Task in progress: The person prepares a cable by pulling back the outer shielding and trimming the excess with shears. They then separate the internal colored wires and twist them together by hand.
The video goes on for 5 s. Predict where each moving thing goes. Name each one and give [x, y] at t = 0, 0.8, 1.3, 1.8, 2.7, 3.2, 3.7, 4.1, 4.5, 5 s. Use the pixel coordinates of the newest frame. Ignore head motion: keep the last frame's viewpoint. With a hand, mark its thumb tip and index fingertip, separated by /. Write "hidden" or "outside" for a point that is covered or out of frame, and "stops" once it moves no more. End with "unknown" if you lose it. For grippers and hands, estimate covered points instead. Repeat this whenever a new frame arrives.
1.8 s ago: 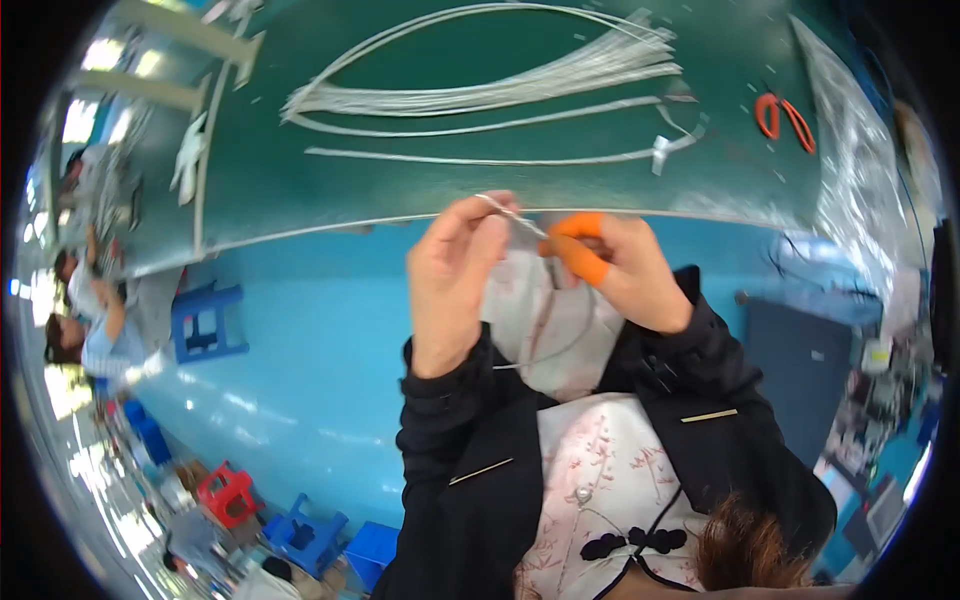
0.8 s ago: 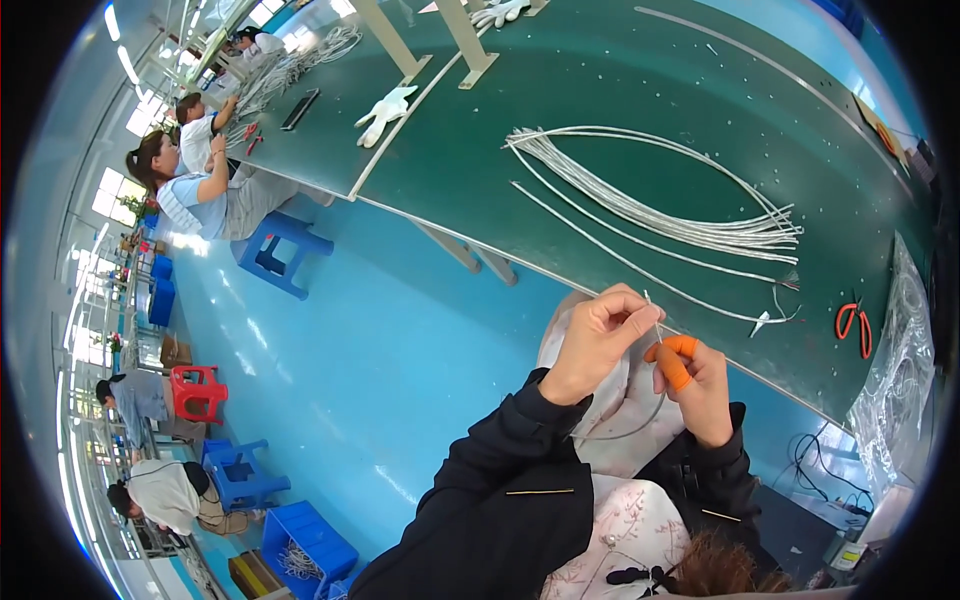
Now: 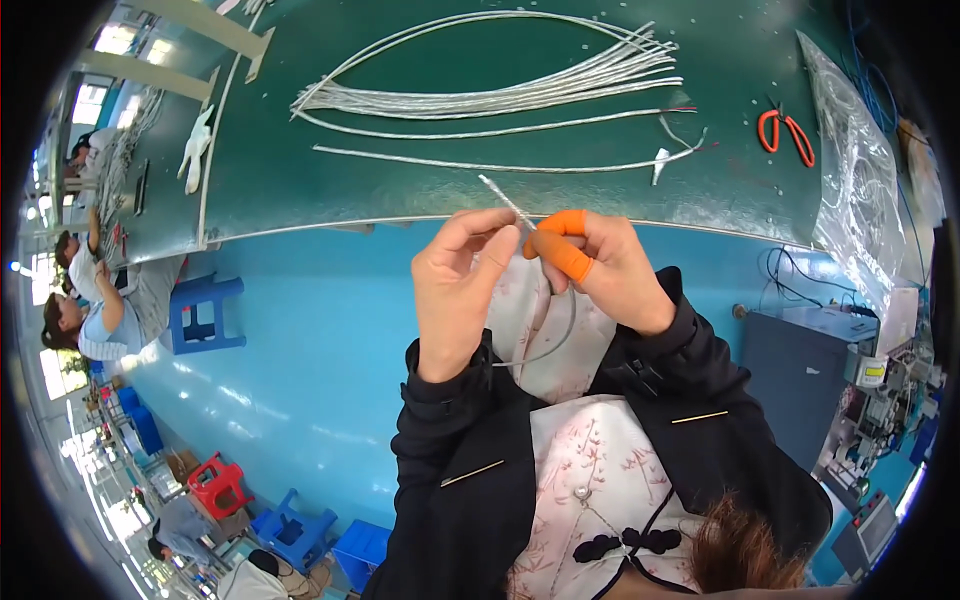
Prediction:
grey shielded cable with stripped end: [571, 304] [570, 307] [553, 302] [556, 312] [555, 307] [546, 314] [557, 313] [547, 317] [551, 319] [564, 320]
left hand: [513, 235]/[515, 217] [521, 241]/[520, 234] [514, 237]/[509, 225] [515, 246]/[509, 242] [510, 243]/[506, 233] [508, 247]/[504, 237] [519, 251]/[511, 241] stops
right hand: [545, 244]/[535, 249] [545, 250]/[552, 241] [539, 244]/[533, 238] [536, 252]/[537, 244] [535, 250]/[536, 240] [529, 250]/[535, 238] [527, 261]/[532, 247] [533, 252]/[541, 237] [539, 253]/[544, 239] [543, 258]/[535, 262]

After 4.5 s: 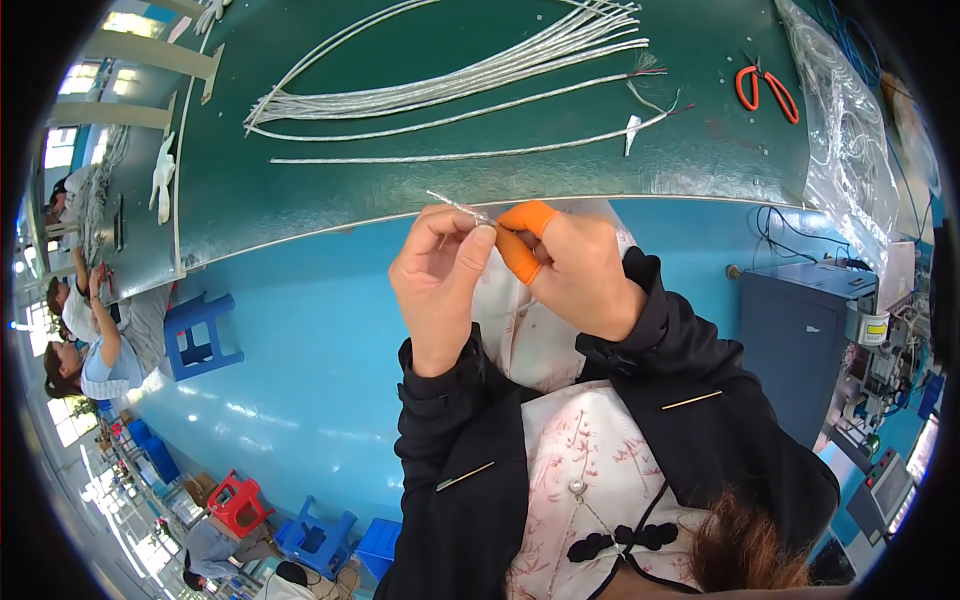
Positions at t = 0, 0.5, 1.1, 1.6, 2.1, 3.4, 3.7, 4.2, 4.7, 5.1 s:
left hand: [488, 238]/[478, 229] [484, 240]/[475, 230] [495, 242]/[480, 228] [496, 245]/[481, 231] [498, 246]/[486, 234] [482, 248]/[472, 239] [490, 239]/[484, 229] [483, 253]/[482, 239] [491, 243]/[482, 222] [448, 230]/[465, 209]
right hand: [508, 234]/[512, 218] [511, 239]/[503, 245] [511, 234]/[508, 232] [511, 241]/[509, 232] [512, 243]/[510, 238] [513, 239]/[505, 232] [524, 226]/[508, 231] [521, 232]/[504, 234] [522, 230]/[506, 243] [536, 213]/[514, 232]

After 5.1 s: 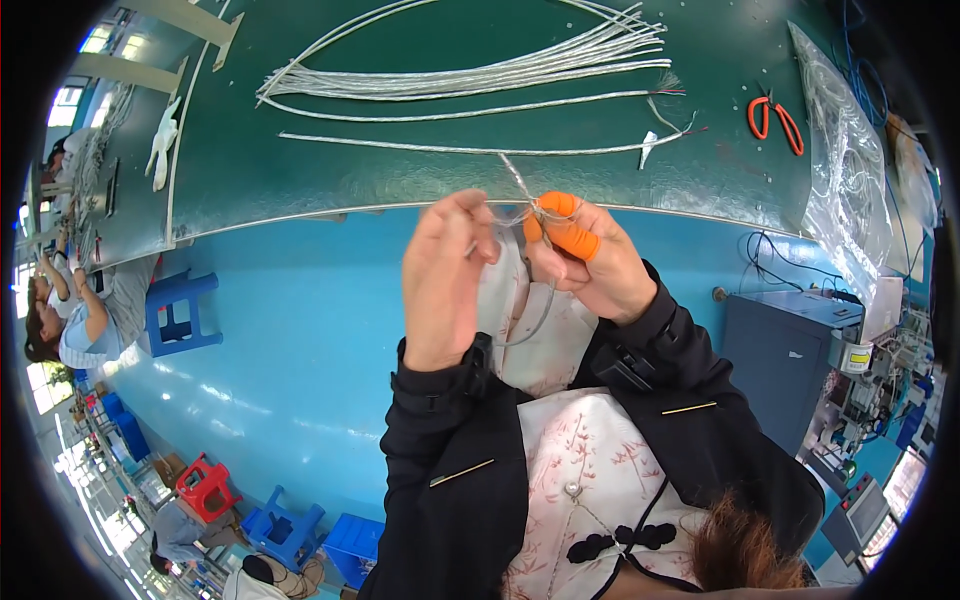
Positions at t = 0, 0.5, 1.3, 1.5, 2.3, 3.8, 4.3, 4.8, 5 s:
grey shielded cable with stripped end: [550, 297] [557, 310] [556, 306] [558, 312] [524, 294] [508, 263] [504, 271] [565, 318] [513, 285]
left hand: [467, 220]/[484, 201] [507, 248]/[512, 226] [502, 235]/[504, 217] [506, 247]/[511, 224] [513, 236]/[521, 229] [501, 276]/[495, 246] [460, 244]/[452, 236] [486, 282]/[498, 256] [485, 284]/[499, 268]
right hand: [555, 214]/[530, 231] [542, 239]/[527, 261] [548, 233]/[529, 253] [547, 242]/[529, 265] [531, 266]/[520, 254] [522, 272]/[522, 256] [521, 279]/[519, 265] [528, 282]/[520, 284] [525, 298]/[519, 294]

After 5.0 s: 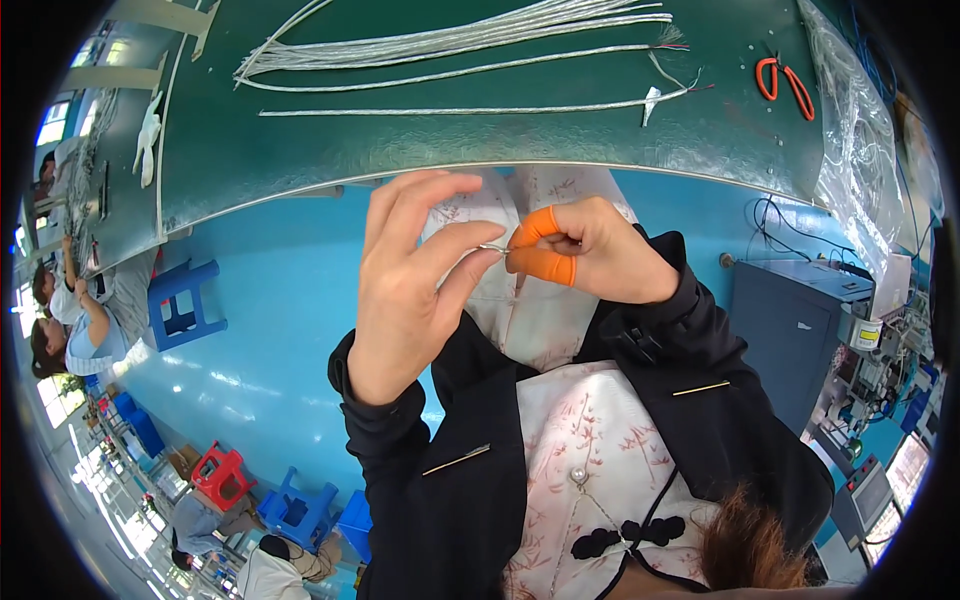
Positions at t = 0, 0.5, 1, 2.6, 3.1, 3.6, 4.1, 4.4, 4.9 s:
grey shielded cable with stripped end: [507, 252] [511, 276] [554, 322] [514, 289] [521, 286] [547, 295] [549, 310] [545, 296] [539, 308]
left hand: [476, 252]/[490, 235] [474, 272]/[479, 237] [504, 277]/[506, 262] [463, 238]/[454, 212] [459, 231]/[451, 207] [461, 238]/[455, 228] [459, 209]/[455, 190] [496, 258]/[491, 223] [492, 247]/[489, 229]
right hand: [521, 266]/[515, 262] [524, 279]/[520, 272] [535, 276]/[518, 289] [514, 244]/[511, 232] [513, 242]/[513, 228] [521, 237]/[506, 236] [519, 251]/[504, 261] [516, 248]/[499, 250] [515, 250]/[504, 251]

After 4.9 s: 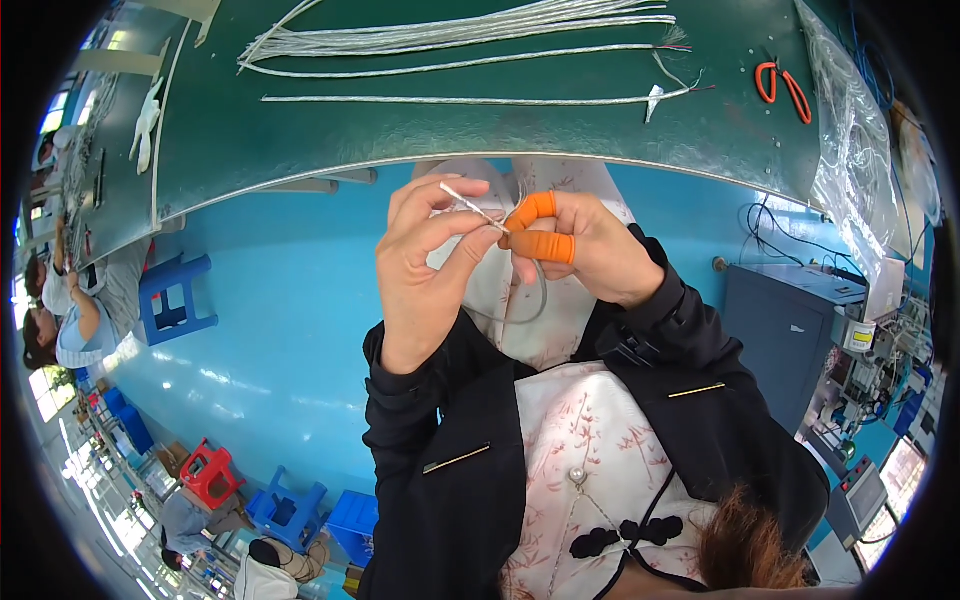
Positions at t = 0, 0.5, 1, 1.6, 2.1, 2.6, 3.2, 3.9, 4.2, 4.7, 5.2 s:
grey shielded cable with stripped end: [542, 300] [552, 305] [550, 304] [553, 295] [552, 298] [526, 247] [540, 257] [537, 207] [523, 167] [550, 173] [555, 159]
orange-handled shears: [780, 84] [780, 84] [780, 84] [780, 84] [780, 84] [780, 84] [780, 84] [780, 84] [780, 84] [772, 83] [765, 118]
left hand: [495, 238]/[493, 219] [498, 233]/[503, 211] [489, 230]/[496, 220] [485, 250]/[493, 232] [508, 240]/[506, 215] [485, 202]/[491, 201] [531, 238]/[536, 245] [517, 219]/[521, 206] [500, 178]/[504, 184] [526, 175]/[527, 181] [537, 159]/[540, 159]
right hand: [518, 242]/[507, 242] [523, 235]/[508, 248] [525, 235]/[510, 249] [544, 205]/[523, 223] [528, 228]/[515, 241] [546, 211]/[541, 182] [578, 258]/[561, 246] [548, 208]/[545, 202] [672, 124]/[680, 108] [794, 97]/[798, 101] [778, 121]/[756, 95]

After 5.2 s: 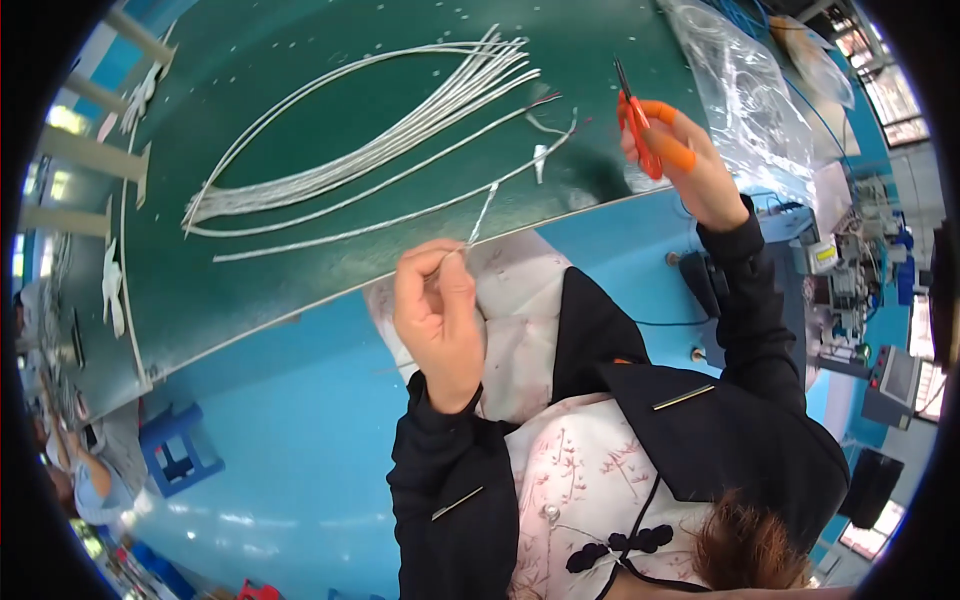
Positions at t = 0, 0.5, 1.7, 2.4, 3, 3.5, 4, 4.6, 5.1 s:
grey shielded cable with stripped end: [466, 255] [455, 271] [470, 282] [465, 291] [460, 290] [475, 289] [488, 317] [496, 292] [462, 345]
orange-handled shears: [639, 127] [539, 267] [524, 282] [523, 287] [643, 103] stops
left hand: [453, 261]/[455, 260] [444, 271]/[446, 274] [456, 289]/[455, 287] [453, 300]/[451, 297] [447, 299]/[447, 298] [472, 293]/[468, 286] [471, 302]/[481, 303] [486, 296]/[484, 297] [442, 283]/[450, 291]
right hand: [651, 125]/[626, 108] [539, 293]/[517, 253] [527, 307]/[508, 256] [528, 302]/[508, 264] [611, 152]/[617, 120] [499, 276]/[488, 265] [514, 289]/[501, 272] [526, 296]/[508, 265] [547, 252]/[538, 236]

